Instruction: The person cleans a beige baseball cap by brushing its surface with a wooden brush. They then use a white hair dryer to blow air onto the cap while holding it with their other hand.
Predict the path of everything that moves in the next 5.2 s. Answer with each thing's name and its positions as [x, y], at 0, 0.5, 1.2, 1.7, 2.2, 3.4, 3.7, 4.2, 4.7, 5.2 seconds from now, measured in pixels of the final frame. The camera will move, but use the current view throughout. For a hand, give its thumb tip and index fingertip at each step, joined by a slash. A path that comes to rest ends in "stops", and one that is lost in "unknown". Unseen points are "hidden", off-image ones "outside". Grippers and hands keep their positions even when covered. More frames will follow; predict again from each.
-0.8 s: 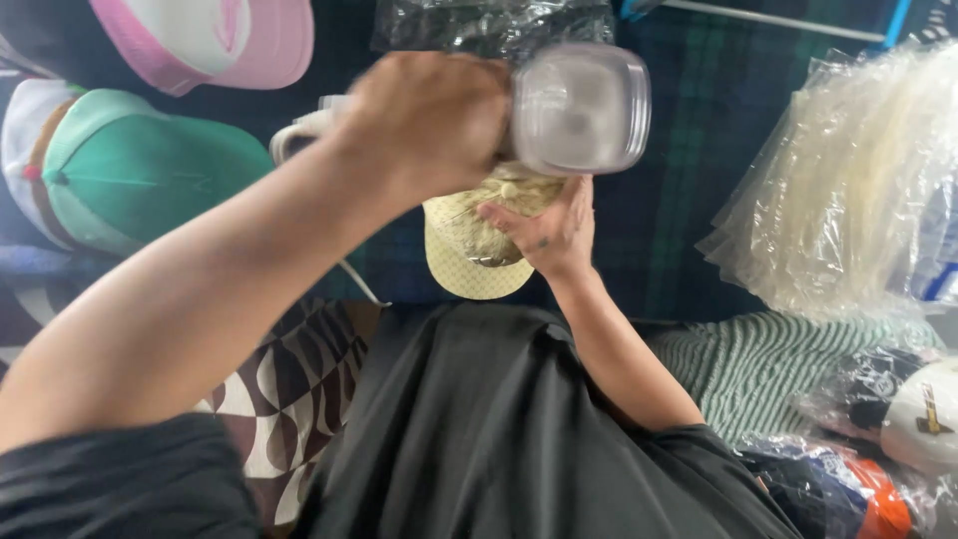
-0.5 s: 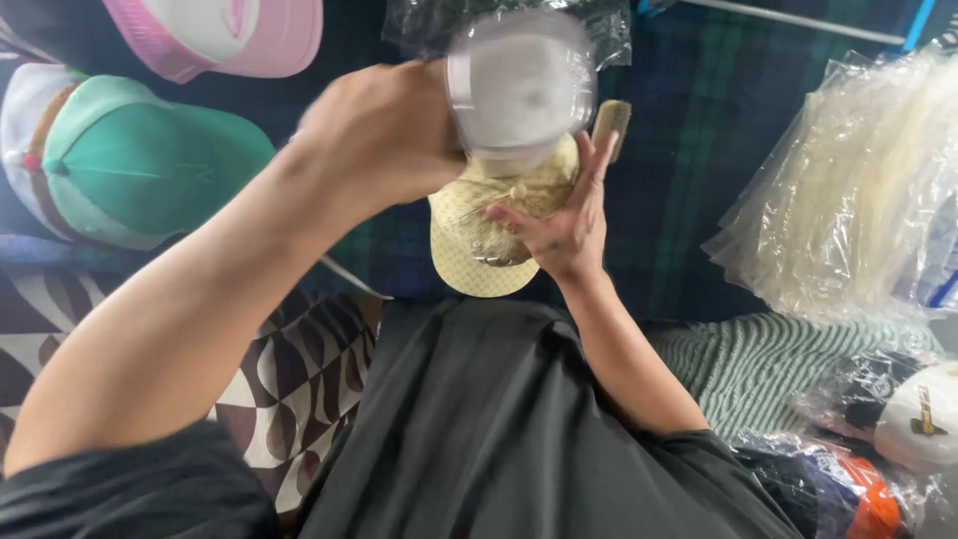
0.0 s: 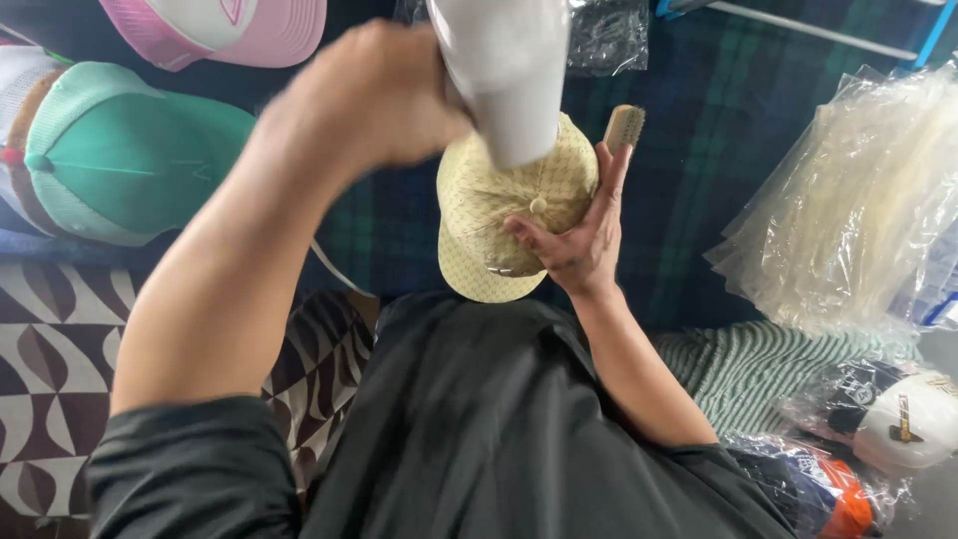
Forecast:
white handheld dryer/steamer: [506, 67] [379, 94] [494, 38] [424, 51] [509, 130] [513, 157] [487, 182] [488, 189] [420, 213] [365, 183]
beige patterned baseball cap: [512, 205] [509, 194] [511, 202] [510, 193] [513, 218] [503, 241] [508, 240] [506, 248] [512, 206] [502, 205]
left hand: [460, 118]/[445, 99] [366, 146]/[362, 128] [450, 67]/[435, 57] [392, 92]/[381, 100] [441, 186]/[423, 158] [445, 209]/[426, 178] [443, 233]/[408, 199] [452, 232]/[404, 204] [388, 262]/[371, 223] [383, 237]/[363, 224]
right hand: [512, 225]/[627, 147] [513, 226]/[622, 151] [515, 226]/[621, 150] [510, 223]/[617, 150] [510, 224]/[620, 153] [503, 235]/[568, 138] [499, 229]/[564, 139] [500, 232]/[561, 134] stops

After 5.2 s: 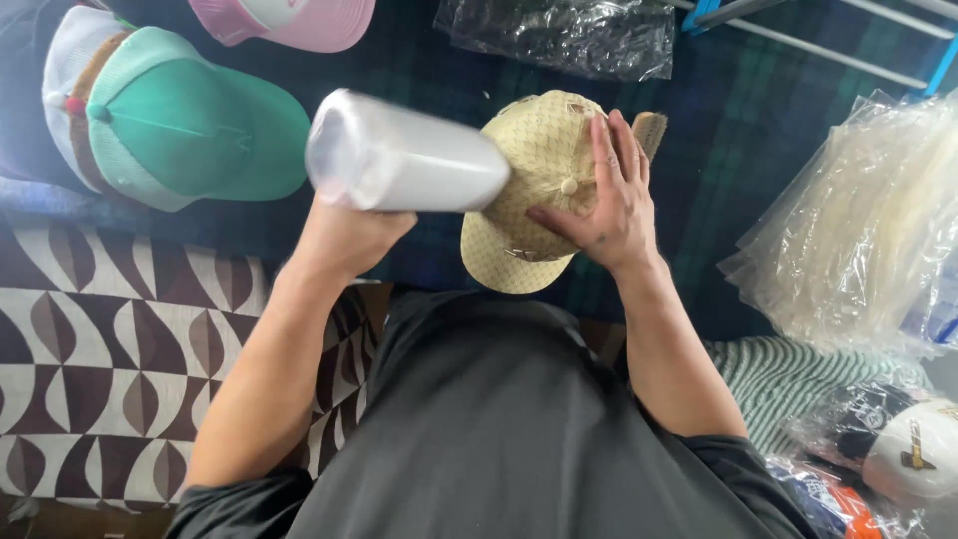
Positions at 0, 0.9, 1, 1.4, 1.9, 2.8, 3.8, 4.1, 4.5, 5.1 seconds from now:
white handheld dryer/steamer: [407, 156] [422, 96] [422, 93] [402, 159] [377, 132] [597, 94] [536, 40] [432, 75] [407, 140] [459, 201]
beige patterned baseball cap: [536, 187] [534, 186] [532, 188] [533, 186] [533, 188] [536, 207] [530, 195] [535, 188] [533, 195] [547, 197]
left hand: [420, 210]/[400, 197] [416, 142]/[412, 137] [414, 138]/[410, 135] [405, 204]/[399, 202] [404, 185]/[386, 194] [539, 152]/[500, 108] [489, 68]/[479, 67] [414, 120]/[404, 113] [409, 191]/[400, 184] [463, 251]/[425, 198]
right hand: [528, 217]/[603, 116] [528, 211]/[602, 120] [529, 211]/[602, 121] [529, 211]/[605, 120] [526, 220]/[593, 114] [539, 215]/[597, 118] [554, 181]/[586, 100] [561, 174]/[591, 98] [575, 162]/[591, 99] [605, 170]/[608, 133]

